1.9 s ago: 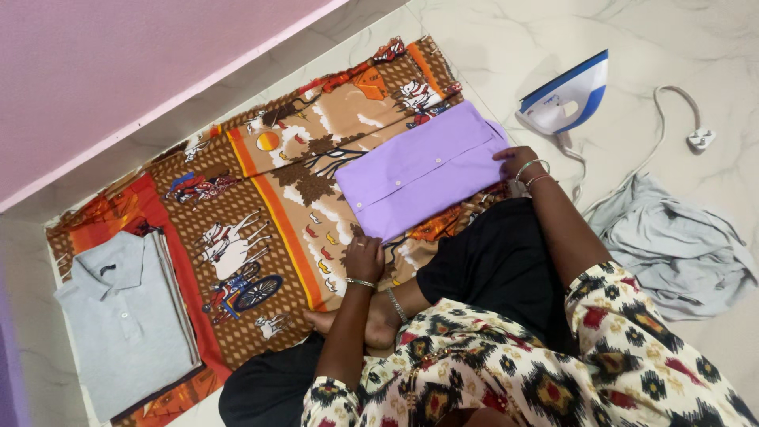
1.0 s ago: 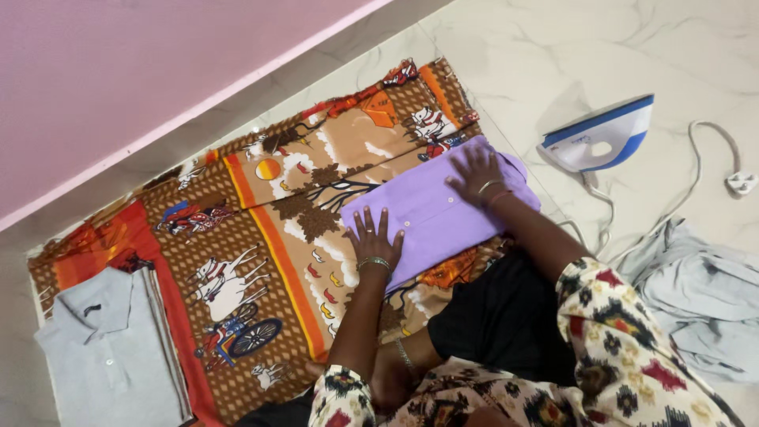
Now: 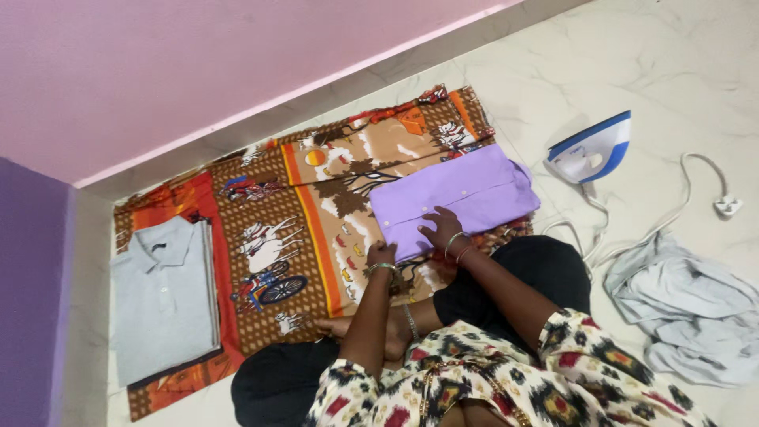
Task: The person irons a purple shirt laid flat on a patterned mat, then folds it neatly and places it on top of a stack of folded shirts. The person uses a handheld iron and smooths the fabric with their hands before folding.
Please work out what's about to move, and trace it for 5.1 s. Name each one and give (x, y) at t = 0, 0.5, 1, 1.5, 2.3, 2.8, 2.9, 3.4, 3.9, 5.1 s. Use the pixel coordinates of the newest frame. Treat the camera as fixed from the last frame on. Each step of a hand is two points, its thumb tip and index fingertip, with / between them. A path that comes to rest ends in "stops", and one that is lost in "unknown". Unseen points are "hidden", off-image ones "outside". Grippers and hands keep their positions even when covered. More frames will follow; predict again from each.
purple shirt: (453, 200) (450, 196) (442, 178) stops
blue and white iron: (592, 151) (592, 151) (605, 156) (571, 146) (420, 213) (408, 229) (406, 232) (408, 238) (401, 211) (416, 228)
left hand: (397, 238)/(386, 241) (391, 257)/(380, 242) (408, 268)/(402, 261) (402, 288)/(392, 270) (417, 282)/(408, 260) (391, 257)/(362, 243) (393, 258)/(359, 241) (392, 266)/(355, 244) (402, 248)/(364, 231) (403, 251)/(381, 220)
right hand: (419, 224)/(424, 211) (568, 170)/(597, 158) (592, 165)/(607, 161) (572, 158)/(588, 162) (417, 206)/(414, 179) (404, 224)/(401, 204) (401, 228)/(398, 209) (407, 240)/(402, 221) (395, 206)/(396, 188) (410, 224)/(407, 198)

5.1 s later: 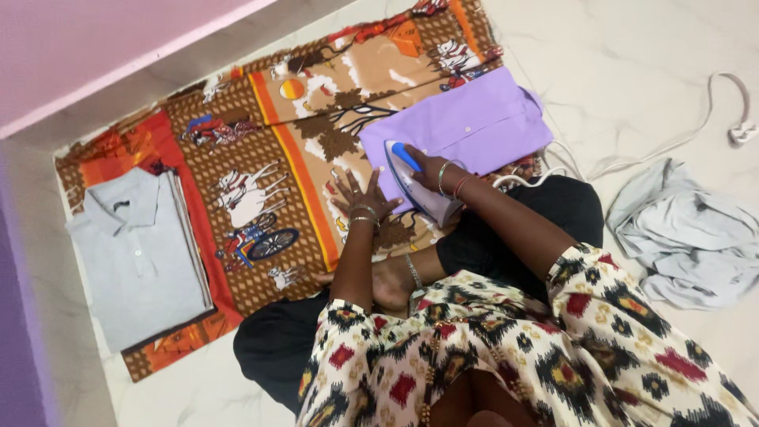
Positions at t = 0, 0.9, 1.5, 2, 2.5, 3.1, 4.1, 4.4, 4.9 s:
blue and white iron: (417, 179) (405, 163) (440, 128) (433, 144) (425, 141) (483, 156) (552, 135) (479, 139) (508, 105)
left hand: (403, 204)/(377, 170) (393, 199)/(367, 172) (396, 154)/(375, 133) (409, 167)/(391, 143) (408, 167)/(390, 143) (408, 168)/(388, 144) (407, 167)/(387, 143) (426, 169)/(404, 137) (431, 174)/(410, 141)
right hand: (411, 174)/(406, 144) (396, 157)/(396, 126) (438, 119)/(442, 85) (437, 138)/(427, 107) (424, 136)/(416, 106) (497, 159)/(465, 135) (558, 140)/(556, 102) (498, 144)/(480, 112) (515, 111)/(503, 74)

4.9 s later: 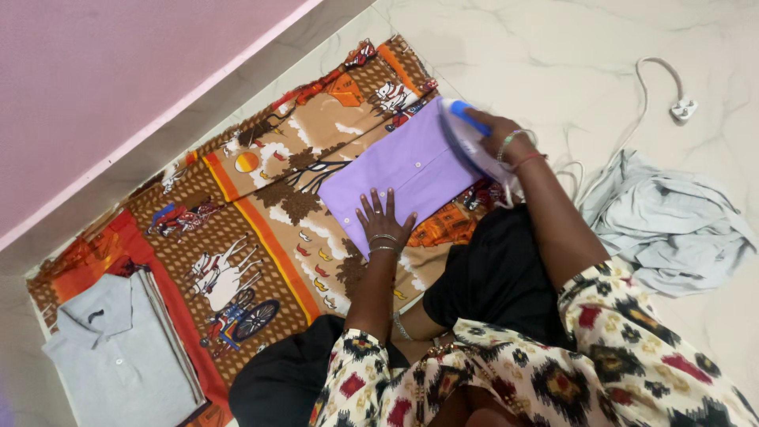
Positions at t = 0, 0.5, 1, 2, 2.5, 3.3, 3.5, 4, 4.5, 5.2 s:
purple shirt: (407, 173) (407, 173) (407, 173) (411, 175) (410, 172) (407, 172) (406, 172) (410, 179) (411, 171) (339, 263)
blue and white iron: (473, 139) (439, 144) (483, 119) (512, 133) (515, 133) (527, 87) (528, 85) (515, 105) stops
left hand: (416, 216)/(389, 189) (416, 215)/(390, 189) (416, 214)/(389, 188) (343, 211)/(341, 216) (341, 206)/(344, 204) (348, 213)/(344, 204) (352, 215)/(344, 200) (364, 219)/(344, 189) (377, 217)/(375, 203) (278, 235)/(285, 220)
right hand: (481, 142)/(462, 112) (449, 141)/(422, 117) (494, 117)/(490, 81) (521, 118)/(529, 101) (524, 108)/(540, 98) (520, 106)/(535, 88) (530, 103)/(552, 89) (356, 188)/(371, 155) (378, 162)/(379, 150) (342, 131)/(338, 142)

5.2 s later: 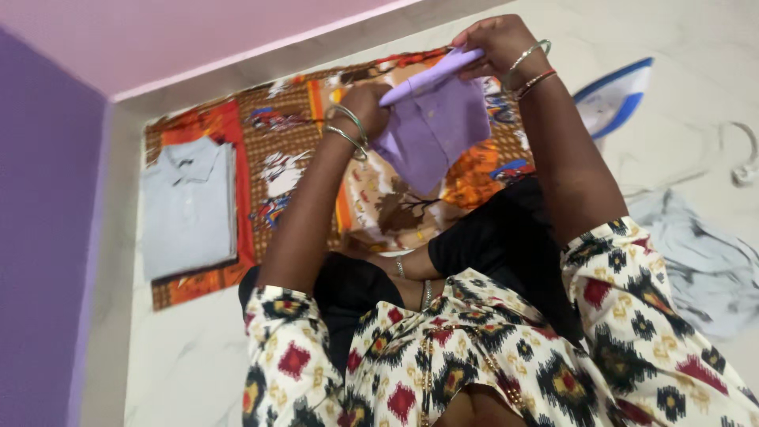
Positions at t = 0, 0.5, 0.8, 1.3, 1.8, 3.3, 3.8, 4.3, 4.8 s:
purple shirt: (433, 119) (255, 130) (154, 119) (144, 205) (164, 208) (176, 205) (167, 206) stops
left hand: (386, 108)/(395, 101) (157, 107)/(169, 87) (44, 96)/(48, 86) (99, 280)/(110, 261) (143, 304)/(134, 308) (218, 279)/(221, 283) (181, 250)/(146, 246) (209, 250)/(163, 249) (240, 282)/(198, 281)
right hand: (469, 35)/(462, 44) (265, 3)/(253, 31) (154, 15)/(155, 35) (185, 260)/(175, 252) (217, 262)/(207, 260) (212, 155)/(213, 146) (164, 236)/(148, 220) (199, 216)/(190, 206) (589, 153)/(610, 133)

